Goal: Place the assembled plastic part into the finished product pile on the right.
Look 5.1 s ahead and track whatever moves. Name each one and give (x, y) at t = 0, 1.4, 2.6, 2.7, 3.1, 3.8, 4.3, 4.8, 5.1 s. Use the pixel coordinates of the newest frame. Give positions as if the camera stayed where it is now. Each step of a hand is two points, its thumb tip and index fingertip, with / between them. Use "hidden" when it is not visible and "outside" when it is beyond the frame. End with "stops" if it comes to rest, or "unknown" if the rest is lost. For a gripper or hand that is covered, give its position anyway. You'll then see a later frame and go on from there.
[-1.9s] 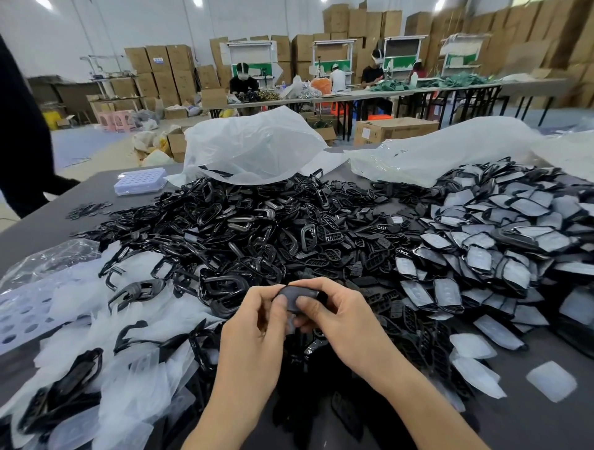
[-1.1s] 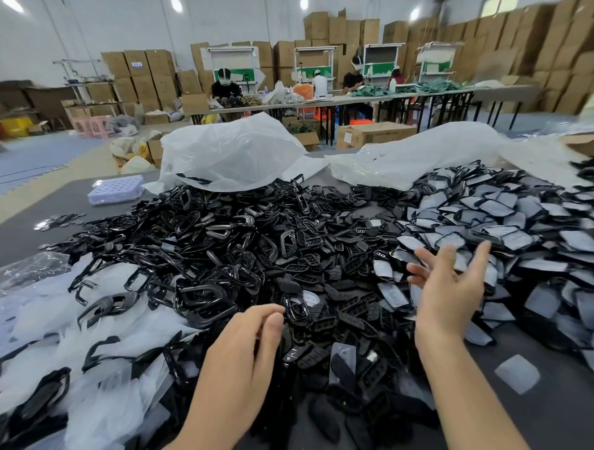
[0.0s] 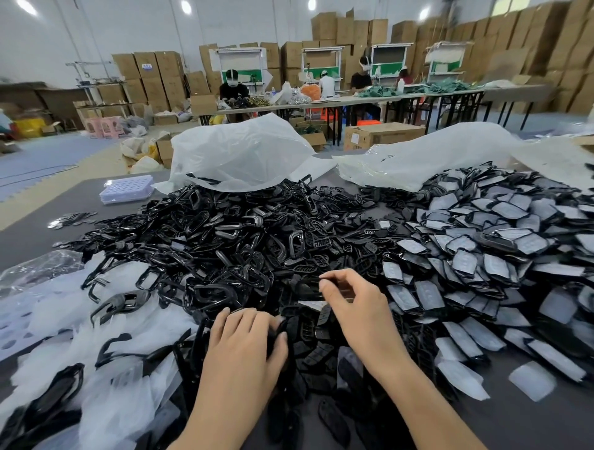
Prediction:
black oval plastic insert: hidden (285, 304) (279, 300) (275, 302) (274, 308) (327, 276) (318, 277) (299, 289) (286, 296)
black plastic frame: (274, 341) (278, 306) (275, 299) (271, 302) (269, 308) (327, 276) (318, 277) (299, 289) hidden
translucent plastic cover: hidden hidden hidden hidden hidden (281, 321) (271, 304) (292, 313) (290, 323)
left hand: (282, 334)/(277, 337) (268, 306)/(271, 301) (264, 301)/(261, 298) (261, 299)/(255, 297) (263, 306)/(268, 291) (286, 341)/(285, 337) (270, 308)/(273, 291) (278, 314)/(288, 301) (276, 314)/(292, 309)
right hand: (321, 280)/(318, 283) (293, 296)/(279, 287) (292, 294)/(279, 286) (288, 297)/(273, 288) (288, 297)/(271, 289) (328, 273)/(325, 264) (318, 278)/(317, 268) (302, 292)/(301, 282) (292, 304)/(286, 297)

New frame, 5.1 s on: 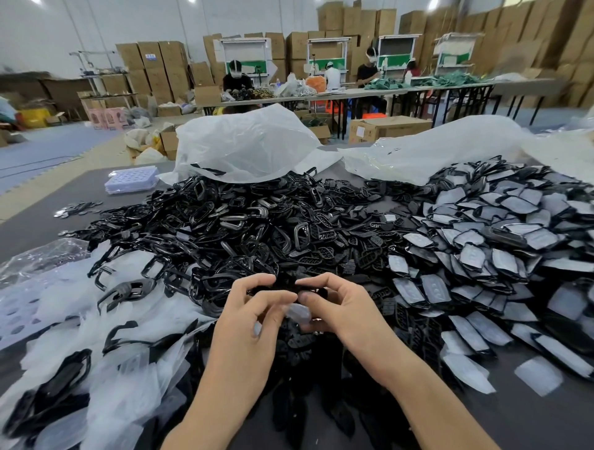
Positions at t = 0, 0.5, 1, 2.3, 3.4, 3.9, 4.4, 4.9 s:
black oval plastic insert: (292, 286) (299, 296) (293, 294) (298, 298) (306, 295) (296, 296) (300, 302) (304, 312)
translucent plastic cover: (296, 313) (285, 304) (284, 294) (290, 298) (302, 295) (291, 297) (296, 302) (304, 314)
left hand: (282, 303)/(299, 298) (273, 296)/(281, 292) (273, 294)/(278, 284) (276, 302)/(292, 291) (275, 305)/(300, 282) (274, 296)/(290, 287) (283, 301)/(302, 290) (290, 306)/(308, 284)
right hand: (298, 294)/(292, 287) (286, 295)/(283, 282) (285, 292)/(279, 278) (291, 291)/(280, 282) (286, 295)/(290, 283) (298, 286)/(284, 275) (292, 291)/(286, 289) (292, 302)/(301, 304)

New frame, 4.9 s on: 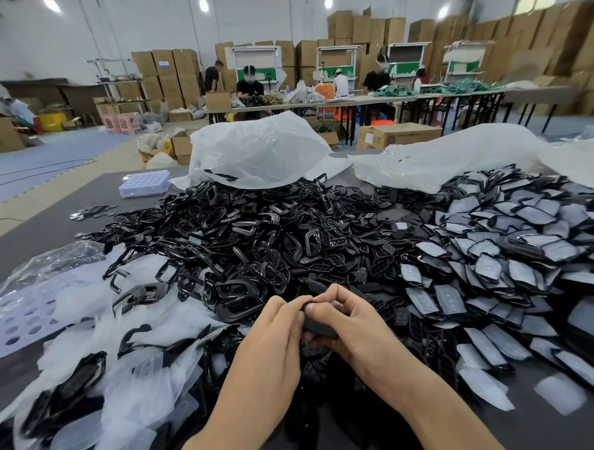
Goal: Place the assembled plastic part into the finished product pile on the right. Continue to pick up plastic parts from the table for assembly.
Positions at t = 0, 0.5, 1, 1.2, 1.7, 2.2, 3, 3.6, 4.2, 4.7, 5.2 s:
black oval plastic insert: (318, 321) (332, 302) (332, 305) (324, 314) (326, 313) (308, 302) (481, 244) hidden hidden hidden hidden
translucent plastic cover: (318, 323) (330, 302) (330, 305) (323, 314) (325, 314) (306, 302) (481, 244) hidden hidden hidden hidden
black plastic frame: hidden hidden hidden hidden hidden hidden hidden (235, 302) (249, 305) (243, 313) (267, 318)
black oval plastic insert: hidden hidden hidden hidden hidden hidden hidden hidden (297, 283) (327, 284) (284, 317)
translucent plastic cover: hidden hidden hidden hidden hidden hidden hidden hidden (288, 318) (296, 343) (296, 343)
left hand: (305, 314)/(322, 293) (325, 344)/(346, 316) (314, 334)/(334, 309) (297, 324)/(314, 308) (299, 325)/(317, 309) (291, 302)/(300, 301) (281, 304)/(291, 286) (262, 333)/(253, 306) (282, 296)/(284, 289) (260, 291)/(282, 295) (262, 292)/(299, 284)
right hand: (306, 311)/(315, 312) (321, 288)/(342, 300) (321, 288)/(339, 298) (311, 298)/(327, 303) (312, 297)/(329, 303) (300, 295)/(299, 285) (467, 242)/(505, 239) (315, 314)/(308, 294) (307, 297)/(302, 274) (324, 290)/(317, 289) (289, 312)/(277, 315)

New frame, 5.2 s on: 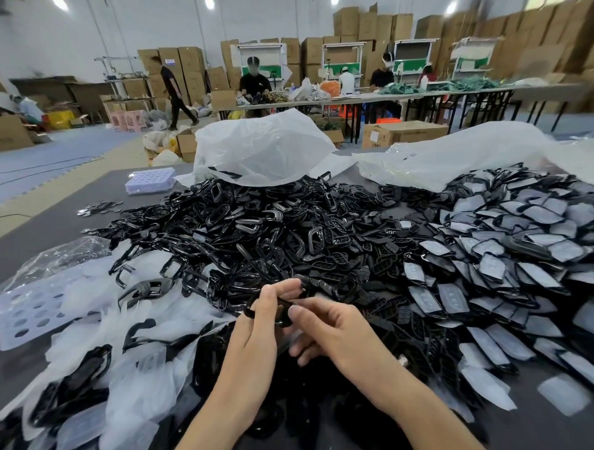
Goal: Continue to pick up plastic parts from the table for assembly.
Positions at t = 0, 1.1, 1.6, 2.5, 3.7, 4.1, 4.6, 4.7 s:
black oval plastic insert: (287, 313) (365, 270) (335, 274) (316, 284) (296, 304) (344, 273) (361, 262) (341, 265)
translucent plastic cover: (298, 349) (298, 349) (298, 349) (298, 349) (298, 349) (298, 349) (285, 332) (291, 313)
left hand: (264, 288)/(302, 280) (331, 340)/(333, 331) (281, 297)/(287, 283) (274, 286)/(297, 279) (292, 303)/(293, 291) (295, 311)/(300, 296) (302, 326)/(300, 326) (301, 310)/(299, 310)
right hand: (291, 308)/(280, 311) (362, 267)/(357, 265) (347, 273)/(339, 269) (335, 278)/(325, 274) (312, 293)/(297, 287) (348, 271)/(345, 265) (364, 263)/(363, 257) (348, 265)/(343, 261)

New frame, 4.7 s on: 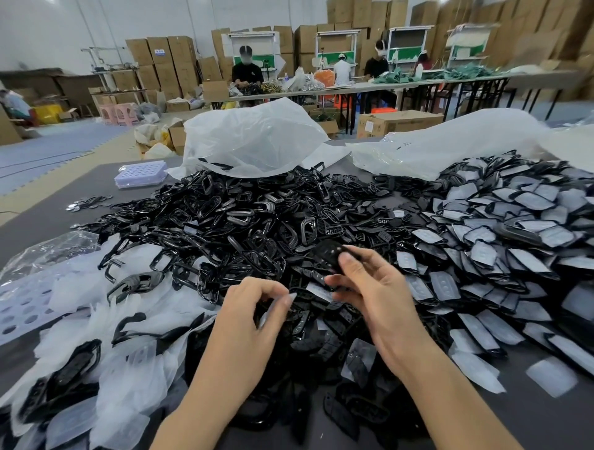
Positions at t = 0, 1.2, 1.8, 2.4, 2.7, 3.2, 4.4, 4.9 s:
black oval plastic insert: (332, 255) (302, 279) (289, 287) (298, 287) (298, 285) (302, 283) (312, 297) (325, 292)
translucent plastic cover: (281, 304) (296, 298) (283, 289) (291, 289) (292, 286) (296, 285) (307, 297) (323, 292)
left hand: (293, 300)/(290, 301) (283, 288)/(286, 286) (271, 283)/(278, 274) (279, 291)/(290, 280) (278, 288)/(290, 277) (283, 289)/(294, 275) (292, 299)/(310, 278) (308, 321)/(327, 295)
right hand: (339, 255)/(334, 251) (302, 281)/(301, 276) (297, 281)/(286, 282) (304, 280)/(297, 274) (302, 279)/(294, 275) (310, 272)/(294, 269) (293, 292)/(302, 291) (315, 279)/(340, 290)

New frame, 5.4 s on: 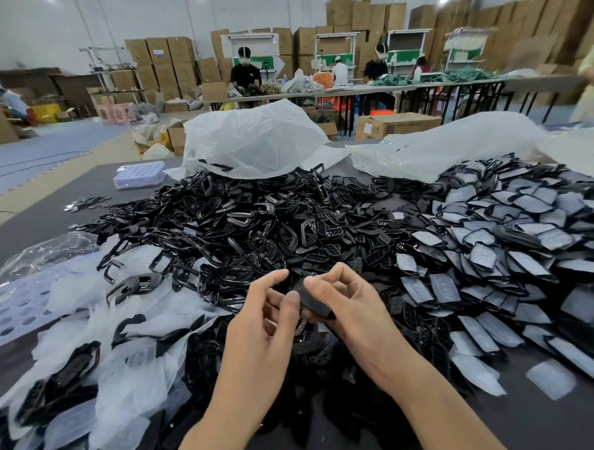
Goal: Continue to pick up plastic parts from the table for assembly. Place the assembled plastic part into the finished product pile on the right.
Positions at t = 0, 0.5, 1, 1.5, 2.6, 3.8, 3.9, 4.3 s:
black oval plastic insert: (314, 297) (298, 296) (301, 292) (438, 222) hidden hidden hidden hidden
translucent plastic cover: (313, 298) (295, 296) (298, 292) (438, 222) hidden hidden hidden hidden
black oval plastic insert: hidden hidden hidden hidden hidden (357, 275) (357, 278) (328, 275)
black plastic frame: hidden hidden hidden hidden (277, 305) (262, 307) (259, 313) (283, 291)
left hand: (296, 300)/(297, 277) (279, 289)/(289, 289) (282, 292)/(292, 289) (271, 289)/(291, 280) (277, 309)/(272, 301) (277, 289)/(290, 282) (276, 286)/(295, 273) (287, 296)/(291, 269)
right hand: (302, 281)/(320, 292) (297, 292)/(284, 282) (305, 288)/(291, 283) (426, 234)/(443, 215) (315, 298)/(307, 280) (339, 260)/(349, 270) (336, 262)/(353, 272) (322, 274)/(321, 265)

